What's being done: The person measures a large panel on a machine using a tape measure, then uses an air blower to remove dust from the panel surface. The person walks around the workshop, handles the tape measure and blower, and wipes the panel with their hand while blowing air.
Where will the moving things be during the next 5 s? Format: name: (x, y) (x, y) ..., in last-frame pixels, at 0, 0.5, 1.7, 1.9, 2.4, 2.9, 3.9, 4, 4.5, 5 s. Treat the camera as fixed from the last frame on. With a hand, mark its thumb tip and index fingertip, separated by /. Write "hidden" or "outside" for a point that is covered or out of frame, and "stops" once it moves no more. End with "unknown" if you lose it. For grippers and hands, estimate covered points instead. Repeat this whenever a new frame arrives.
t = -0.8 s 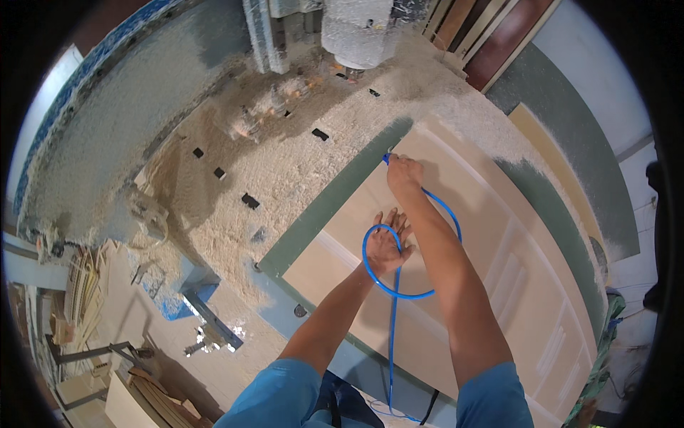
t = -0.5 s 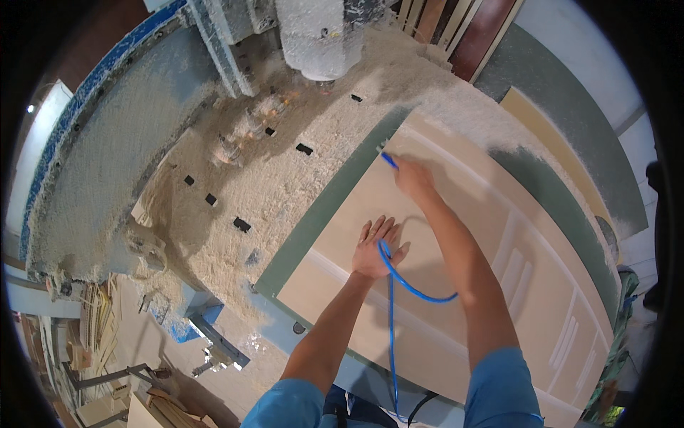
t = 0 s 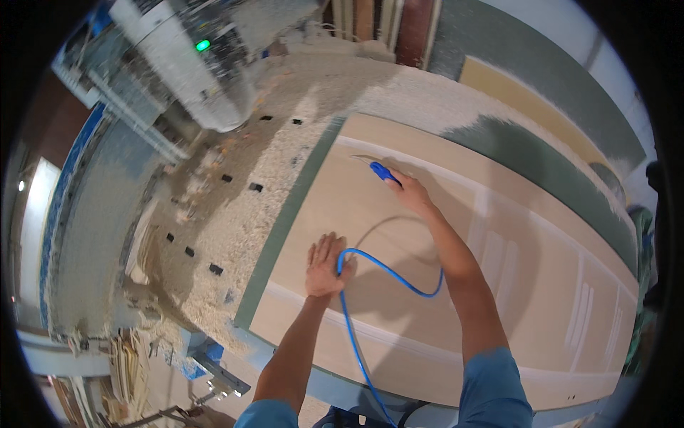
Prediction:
blue air blow gun: (382, 171) (496, 165) (432, 136) (414, 129) (465, 150) (491, 299) outside outside (559, 427) outside
blue air hose: (358, 253) (368, 236) (318, 181) (310, 189) (334, 184) (368, 266) outside outside outside outside
left hand: (351, 263)/(342, 240) (349, 264)/(339, 239) (347, 265)/(337, 241) (347, 265)/(337, 242) (347, 265)/(336, 242) (353, 265)/(343, 238) (476, 409)/(488, 397) (493, 411)/(502, 399) (532, 424)/(539, 413) (592, 400)/(597, 392)
right hand: (393, 181)/(395, 167) (501, 163)/(504, 176) (432, 134)/(429, 142) (415, 126)/(411, 135) (467, 147)/(461, 150) (505, 295)/(503, 307) outside outside outside outside

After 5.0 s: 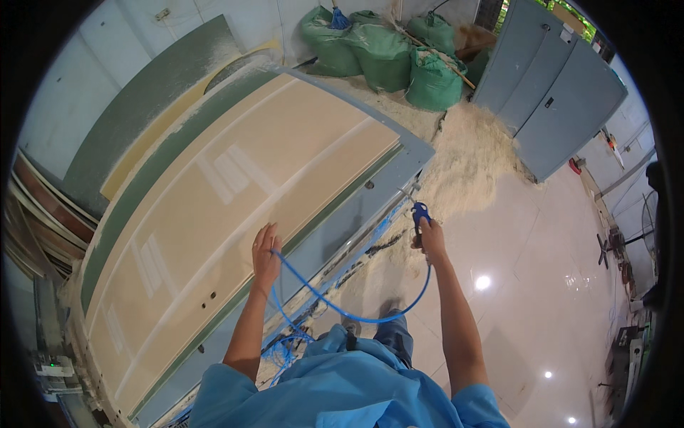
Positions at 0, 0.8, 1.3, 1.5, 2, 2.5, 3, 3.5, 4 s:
blue air blow gun: (420, 214) (355, 99) (306, 80) (317, 85) (391, 128) (423, 136) (310, 81) (339, 97) (428, 147)
blue air hose: (312, 291) (360, 148) (310, 123) (329, 124) (350, 129) (372, 128) (335, 130) (351, 124) (378, 149)
left hand: (280, 238)/(275, 225) (350, 133)/(341, 122) (356, 132)/(344, 124) (356, 126)/(344, 119) (354, 128)/(344, 117) (364, 129)/(350, 120) (360, 131)/(352, 123) (359, 127)/(349, 121) (373, 147)/(357, 137)
right hand: (422, 218)/(419, 226) (360, 99)/(359, 107) (308, 79)/(309, 84) (321, 84)/(328, 89) (395, 126)/(402, 133) (414, 130)/(423, 132) (309, 80)/(312, 86) (342, 96)/(346, 103) (434, 147)/(439, 151)

